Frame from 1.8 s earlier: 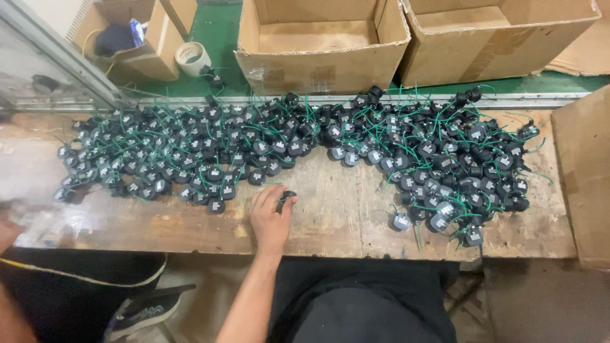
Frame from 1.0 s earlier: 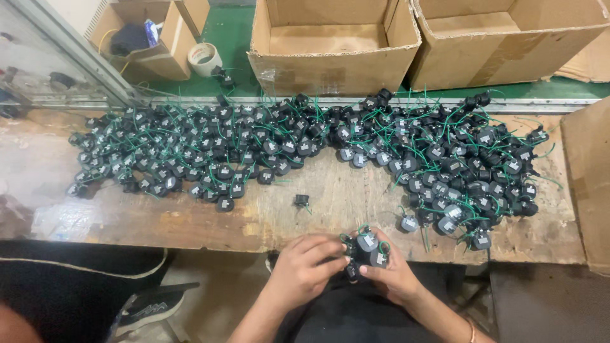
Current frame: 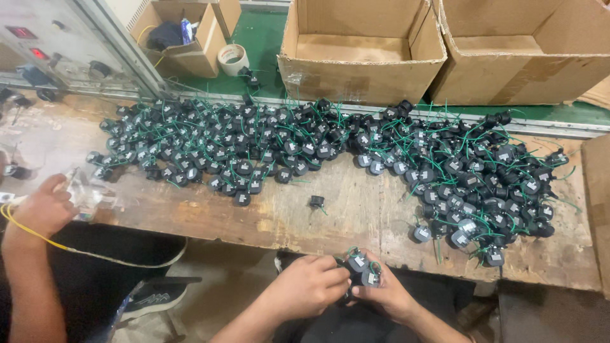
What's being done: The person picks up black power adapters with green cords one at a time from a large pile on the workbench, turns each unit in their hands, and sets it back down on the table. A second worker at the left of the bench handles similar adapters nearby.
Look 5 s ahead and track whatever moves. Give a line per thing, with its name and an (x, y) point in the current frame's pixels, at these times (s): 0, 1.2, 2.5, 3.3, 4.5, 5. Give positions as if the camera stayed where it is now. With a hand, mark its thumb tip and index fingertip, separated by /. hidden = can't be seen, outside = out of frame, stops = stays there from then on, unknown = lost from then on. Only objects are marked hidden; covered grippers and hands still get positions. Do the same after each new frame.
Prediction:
bunch of black adapters: (360, 270) (371, 278) (372, 280) (380, 277) (392, 262) (386, 267)
left hand: (330, 300)/(337, 290) (351, 309)/(347, 300) (354, 309)/(349, 299) (359, 299)/(353, 290) (279, 268)/(271, 251) (333, 287)/(349, 278)
right hand: (355, 291)/(349, 256) (365, 303)/(358, 263) (367, 306)/(359, 266) (369, 301)/(366, 264) (392, 280)/(392, 242) (382, 288)/(383, 249)

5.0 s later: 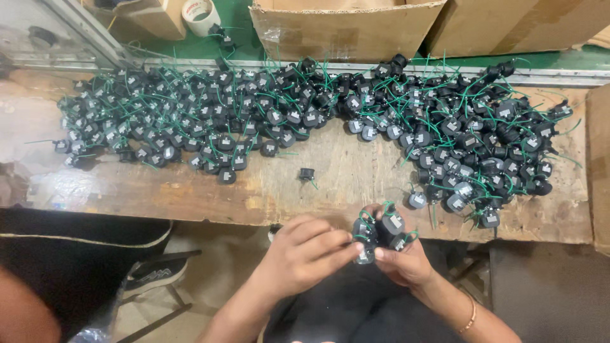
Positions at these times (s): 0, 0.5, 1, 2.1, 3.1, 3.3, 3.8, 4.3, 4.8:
bunch of black adapters: (381, 234) (364, 235) (362, 237) (364, 210) (401, 193) (401, 192) (387, 195) (369, 193) (369, 200)
black adapter with green cord: hidden hidden hidden (288, 248) (124, 199) (122, 198) (111, 202) stops
left hand: (329, 258)/(344, 249) (333, 263)/(335, 256) (334, 269)/(329, 263) (304, 239)/(287, 221) (139, 186)/(119, 182) (151, 187)/(127, 184) (309, 189)/(323, 176) (344, 184)/(342, 173) (351, 199)/(339, 194)
right hand: (377, 254)/(378, 217) (355, 260)/(350, 223) (356, 262)/(347, 224) (361, 230)/(363, 202) (386, 203)/(396, 182) (386, 205)/(396, 182) (386, 205)/(383, 178) (365, 208)/(368, 179) (359, 217)/(367, 192)

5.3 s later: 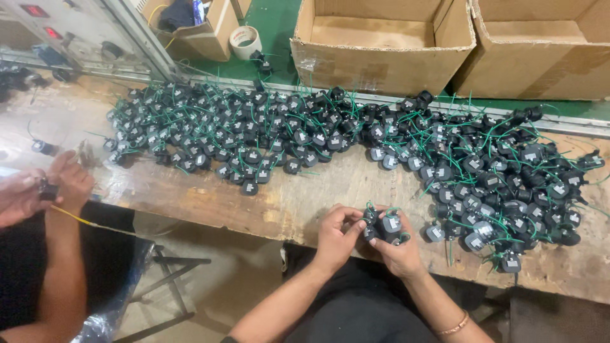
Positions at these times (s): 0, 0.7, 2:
left hand: (358, 221)/(355, 215) (298, 175)/(298, 167) (261, 197)/(245, 189)
right hand: (372, 244)/(382, 217) (387, 231)/(384, 195) (371, 237)/(389, 200)

